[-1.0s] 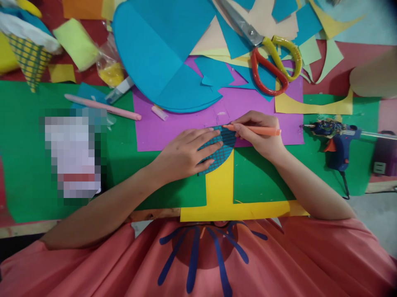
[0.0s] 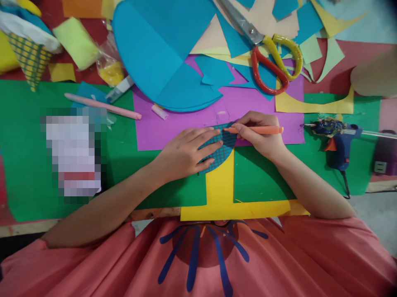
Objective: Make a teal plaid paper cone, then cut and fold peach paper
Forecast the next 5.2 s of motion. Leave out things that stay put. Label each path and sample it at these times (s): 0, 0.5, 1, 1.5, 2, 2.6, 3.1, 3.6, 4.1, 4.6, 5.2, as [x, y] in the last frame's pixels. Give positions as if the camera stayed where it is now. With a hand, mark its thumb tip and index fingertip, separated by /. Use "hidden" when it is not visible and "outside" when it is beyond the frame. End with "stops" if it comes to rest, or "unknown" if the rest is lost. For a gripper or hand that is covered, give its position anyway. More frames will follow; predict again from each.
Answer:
teal plaid paper piece: [218, 148] [217, 144] [216, 142] [215, 140] [215, 139] [215, 140] [215, 140] [219, 153] stops
orange marker: [254, 130] [258, 129] [253, 131] [255, 131] [255, 133] [255, 135] [262, 130] [262, 129] [256, 130] [258, 130] [260, 130]
left hand: [213, 157]/[222, 144] [212, 153]/[222, 141] [211, 151]/[221, 139] [211, 149]/[218, 135] [211, 150]/[219, 136] [211, 150]/[220, 136] [211, 150]/[219, 135] [212, 161]/[223, 147] stops
right hand: [233, 125]/[234, 131] [236, 124]/[239, 132] [230, 127]/[233, 133] [232, 126]/[235, 134] [230, 131]/[234, 139] [229, 133]/[236, 142] [236, 126]/[240, 137] [234, 124]/[234, 130] [229, 125]/[230, 130] [231, 126]/[233, 133] [232, 130]/[235, 138]

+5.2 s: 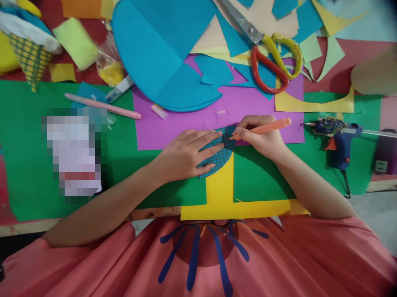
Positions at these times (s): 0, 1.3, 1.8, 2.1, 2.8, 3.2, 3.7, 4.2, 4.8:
teal plaid paper piece: [219, 152] [216, 144] [216, 144] [216, 144] [215, 151] [215, 151] [214, 151] [214, 151] [213, 147]
orange marker: [260, 130] [256, 130] [257, 133] [257, 134] [267, 124] [255, 129] [253, 129] [258, 129] [254, 130]
left hand: [212, 160]/[222, 146] [211, 153]/[220, 137] [212, 154]/[220, 138] [212, 154]/[220, 138] [211, 154]/[219, 140] [212, 155]/[221, 140] [212, 155]/[221, 140] [212, 155]/[221, 140] [210, 149]/[219, 133]
right hand: [232, 130]/[235, 137] [231, 127]/[236, 133] [230, 133]/[238, 140] [231, 136]/[243, 143] [239, 120]/[241, 121] [229, 127]/[231, 129] [227, 127]/[229, 130] [229, 127]/[238, 134] [228, 127]/[231, 130]

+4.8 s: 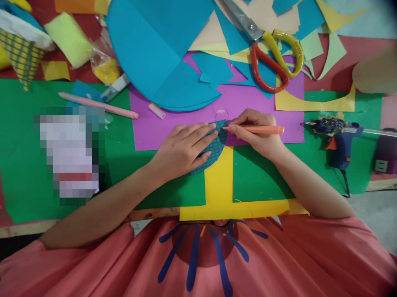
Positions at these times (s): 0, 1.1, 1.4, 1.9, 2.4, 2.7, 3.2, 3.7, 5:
teal plaid paper piece: [212, 147] [211, 144] [211, 144] [211, 144] [213, 152] [211, 159] [212, 159] [212, 159] [211, 151]
orange marker: [254, 130] [252, 132] [253, 133] [254, 135] [263, 127] [261, 129] [257, 131] [260, 128] [257, 131]
left hand: [209, 149]/[218, 133] [208, 147]/[215, 131] [208, 147]/[215, 131] [208, 148]/[216, 131] [211, 156]/[220, 142] [212, 158]/[222, 146] [212, 158]/[221, 146] [211, 158]/[222, 146] [211, 151]/[219, 139]
right hand: [227, 127]/[231, 130] [227, 130]/[231, 135] [226, 133]/[232, 137] [225, 137]/[237, 142] [234, 122]/[236, 127] [231, 123]/[237, 133] [229, 125]/[233, 134] [231, 128]/[239, 138] [229, 130]/[238, 138]

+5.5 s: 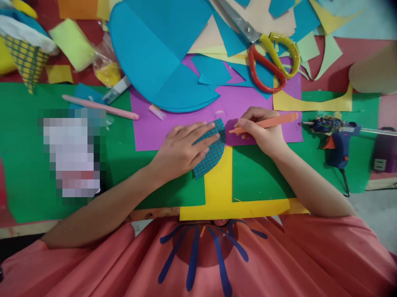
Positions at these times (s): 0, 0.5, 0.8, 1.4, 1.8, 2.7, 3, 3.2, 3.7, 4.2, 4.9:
teal plaid paper piece: [210, 149] [208, 142] [207, 134] [207, 134] [207, 134] [207, 134] [207, 134] [207, 134] [207, 134] [205, 139] [209, 132]
orange marker: [264, 124] [271, 117] [267, 115] [252, 118] [243, 129] [218, 161] [217, 160] [217, 159] [182, 99] [182, 107] [181, 106]
translucent marker cap: [157, 112] [157, 112] [160, 115] [182, 126] [196, 133] [191, 161] [191, 160] [190, 159] [164, 116] hidden hidden
left hand: [207, 147]/[219, 136] [191, 131]/[206, 121] [157, 120]/[167, 115] [189, 126]/[185, 125] [198, 133]/[201, 130] [214, 162]/[217, 150] [214, 161]/[214, 158] [213, 159]/[213, 156] [170, 114]/[181, 100] [177, 123]/[196, 115] [180, 134]/[198, 129]
right hand: [233, 119]/[239, 129] [250, 103]/[250, 110] [245, 110]/[243, 108] [253, 108]/[252, 111] [244, 120]/[243, 122] [220, 162]/[216, 156] [219, 164]/[218, 157] [218, 162]/[218, 157] [236, 137]/[231, 135] [222, 151]/[216, 150] [231, 138]/[227, 139]

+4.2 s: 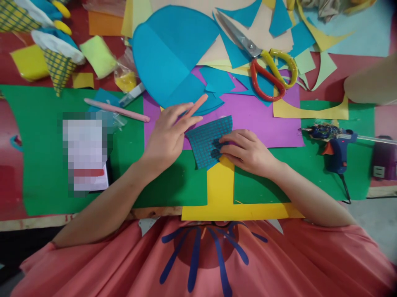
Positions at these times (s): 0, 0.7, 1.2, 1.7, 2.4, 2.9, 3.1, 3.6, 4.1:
teal plaid paper piece: [210, 141] [214, 135] [216, 133] [219, 137] [216, 143] [215, 136] [215, 130] [215, 129] [216, 142]
left hand: [184, 126]/[202, 119] [186, 136]/[203, 132] [201, 137]/[204, 117] [200, 137]/[206, 120] [206, 138]/[208, 124] [207, 137]/[206, 124] [203, 133]/[206, 119] [213, 147]/[209, 121] [214, 150]/[215, 131]
right hand: [224, 153]/[219, 152] [233, 140]/[230, 142] [233, 138]/[238, 108] [233, 145]/[221, 131] [227, 161]/[218, 150] [230, 154]/[229, 152] [229, 142]/[232, 146] [230, 136]/[234, 137] [229, 143]/[230, 119]

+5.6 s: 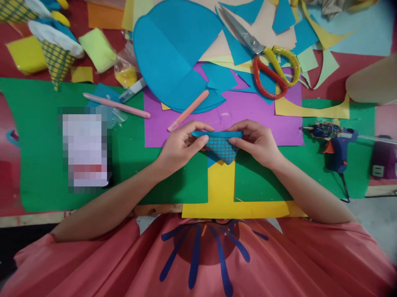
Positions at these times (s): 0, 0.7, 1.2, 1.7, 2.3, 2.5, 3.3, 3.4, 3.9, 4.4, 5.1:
teal plaid paper piece: [219, 144] [221, 141] [221, 141] [218, 144] [217, 130] [219, 131] [220, 137] [220, 137] [218, 141] [218, 144] [223, 136]
left hand: [209, 136]/[212, 131] [205, 130]/[206, 124] [204, 130]/[206, 126] [213, 138]/[213, 133] [209, 133]/[211, 116] unknown
right hand: [227, 141]/[228, 133] [230, 135]/[232, 131] [230, 135]/[231, 132] [230, 138]/[229, 133] [235, 131]/[236, 139] [233, 135]/[234, 142] [233, 135]/[240, 140] [232, 135]/[241, 138] [227, 138]/[231, 121] [228, 135]/[234, 132] [241, 122]/[241, 126]

